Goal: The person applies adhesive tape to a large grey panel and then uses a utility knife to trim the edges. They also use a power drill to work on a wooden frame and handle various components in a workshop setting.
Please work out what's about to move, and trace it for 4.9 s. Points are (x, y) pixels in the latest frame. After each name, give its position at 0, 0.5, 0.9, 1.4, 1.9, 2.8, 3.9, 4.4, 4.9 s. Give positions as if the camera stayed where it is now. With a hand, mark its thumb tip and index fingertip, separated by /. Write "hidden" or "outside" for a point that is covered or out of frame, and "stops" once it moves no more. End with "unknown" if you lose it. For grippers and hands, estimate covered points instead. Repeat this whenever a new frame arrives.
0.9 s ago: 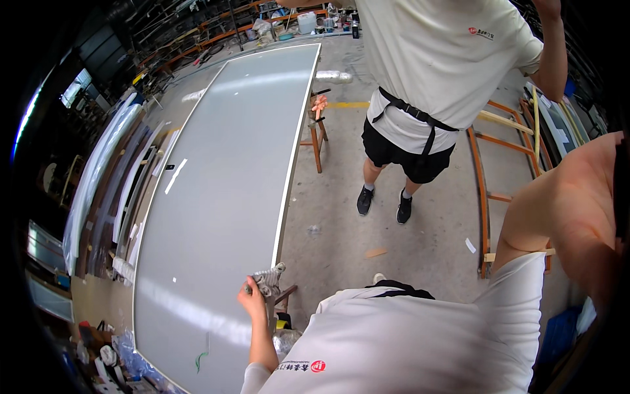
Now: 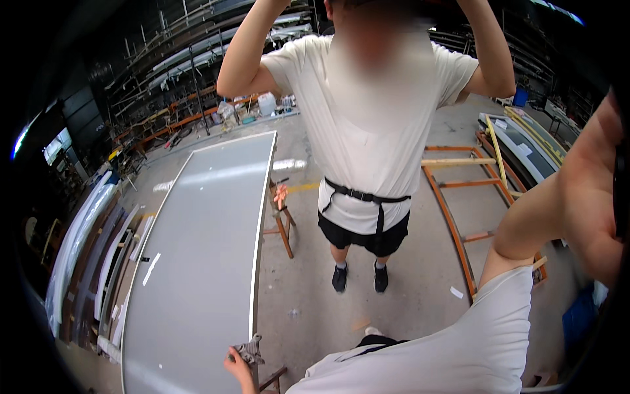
crumpled grey rag: (249, 351) (267, 322) (270, 349) (276, 348) (279, 343) (275, 347) (282, 353) stops
left hand: (228, 348)/(236, 357) (237, 334)/(245, 337) (244, 353)/(253, 360) (253, 345)/(260, 350) (255, 343)/(260, 348) (251, 348)/(257, 352) (257, 354)/(268, 362) (257, 360)/(267, 366) (258, 360)/(269, 365)

